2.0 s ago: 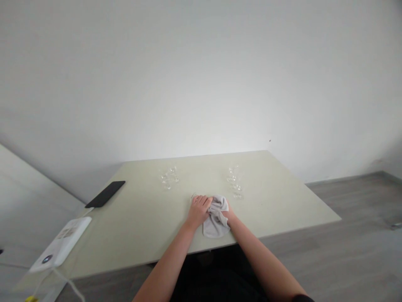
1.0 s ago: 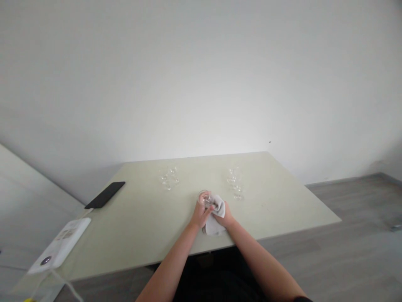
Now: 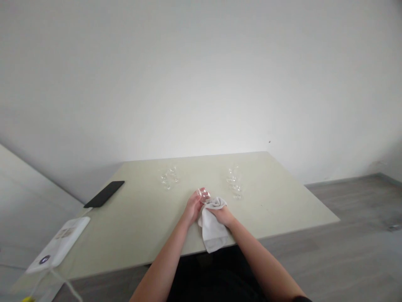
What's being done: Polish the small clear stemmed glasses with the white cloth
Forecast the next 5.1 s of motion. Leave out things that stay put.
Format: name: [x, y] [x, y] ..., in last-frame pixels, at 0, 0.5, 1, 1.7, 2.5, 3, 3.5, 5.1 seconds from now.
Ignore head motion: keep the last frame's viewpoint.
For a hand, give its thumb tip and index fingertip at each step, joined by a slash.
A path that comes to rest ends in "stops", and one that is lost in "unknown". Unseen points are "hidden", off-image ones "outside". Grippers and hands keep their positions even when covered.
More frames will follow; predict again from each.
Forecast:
white cloth: [214, 226] [213, 227] [214, 227] [213, 227] [209, 223] [211, 229] [214, 231] [212, 210]
small clear stemmed glass: [204, 195] [204, 196] [204, 196] [204, 197] [195, 191] [197, 184] [219, 174] [222, 175]
small clear stemmed glass: [166, 180] [166, 180] [166, 180] [166, 180] [166, 180] [166, 180] [166, 180] [197, 194]
left hand: [201, 196]/[204, 190] [201, 197]/[203, 191] [203, 198]/[203, 192] [206, 201]/[205, 194] [198, 195]/[193, 185] [202, 187]/[195, 179] [227, 175]/[218, 166] [201, 194]/[197, 185]
right hand: [206, 208]/[206, 208] [206, 209]/[204, 208] [205, 209]/[204, 208] [206, 210]/[203, 211] [209, 203]/[207, 200] [206, 212]/[204, 212] [206, 210]/[203, 209] [214, 202]/[211, 200]

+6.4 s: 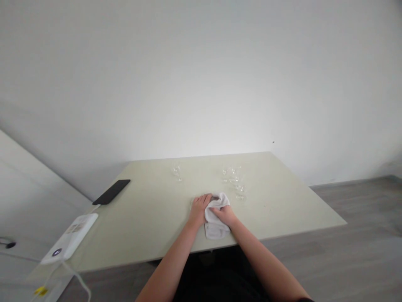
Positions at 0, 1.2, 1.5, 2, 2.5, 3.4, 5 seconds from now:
right hand: [211, 209]/[210, 203] [214, 204]/[214, 203] [215, 202]/[214, 202] [212, 205]/[211, 202] [214, 203]/[213, 201] [217, 200]/[216, 201] unknown

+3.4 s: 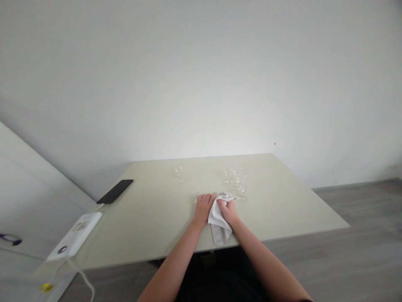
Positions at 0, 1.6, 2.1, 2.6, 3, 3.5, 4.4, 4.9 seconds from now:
white cloth: [219, 220] hidden hidden [219, 220] [219, 210] [215, 219] stops
left hand: [214, 205]/[216, 195] [211, 204]/[215, 200] [210, 205]/[216, 200] [210, 200]/[209, 195] [212, 205]/[210, 194] [208, 198]/[209, 192] [206, 198]/[209, 191] [210, 199]/[209, 191]

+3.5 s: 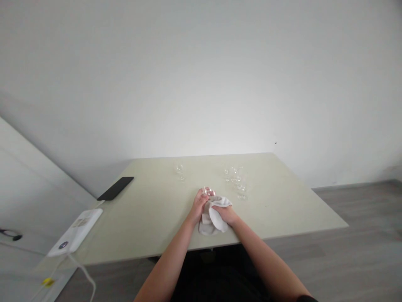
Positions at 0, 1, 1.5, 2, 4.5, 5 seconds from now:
small clear stemmed glass: [209, 194] [210, 195] [209, 194] [202, 190] [229, 182] [229, 182]
left hand: [208, 196]/[209, 190] [206, 196]/[209, 189] [210, 197]/[209, 189] [205, 193]/[200, 183] [223, 197]/[226, 188] [191, 168]/[175, 167]

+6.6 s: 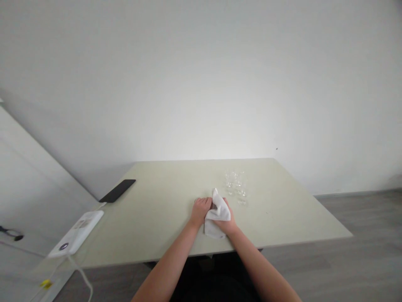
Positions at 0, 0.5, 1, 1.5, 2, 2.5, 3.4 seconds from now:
right hand: [211, 217]/[215, 203] [212, 218]/[215, 202] [212, 217]/[215, 201] [213, 215]/[218, 198] [218, 208]/[216, 210] [216, 208]/[214, 210] [221, 205]/[217, 207]

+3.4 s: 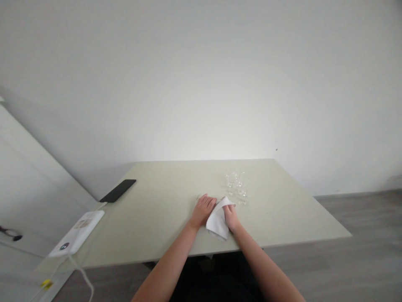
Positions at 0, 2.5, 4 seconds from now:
left hand: [214, 205]/[217, 202] [212, 206]/[214, 206] [210, 199]/[212, 194]
right hand: [221, 205]/[217, 208] [215, 211]/[214, 209] [214, 210]/[213, 209]

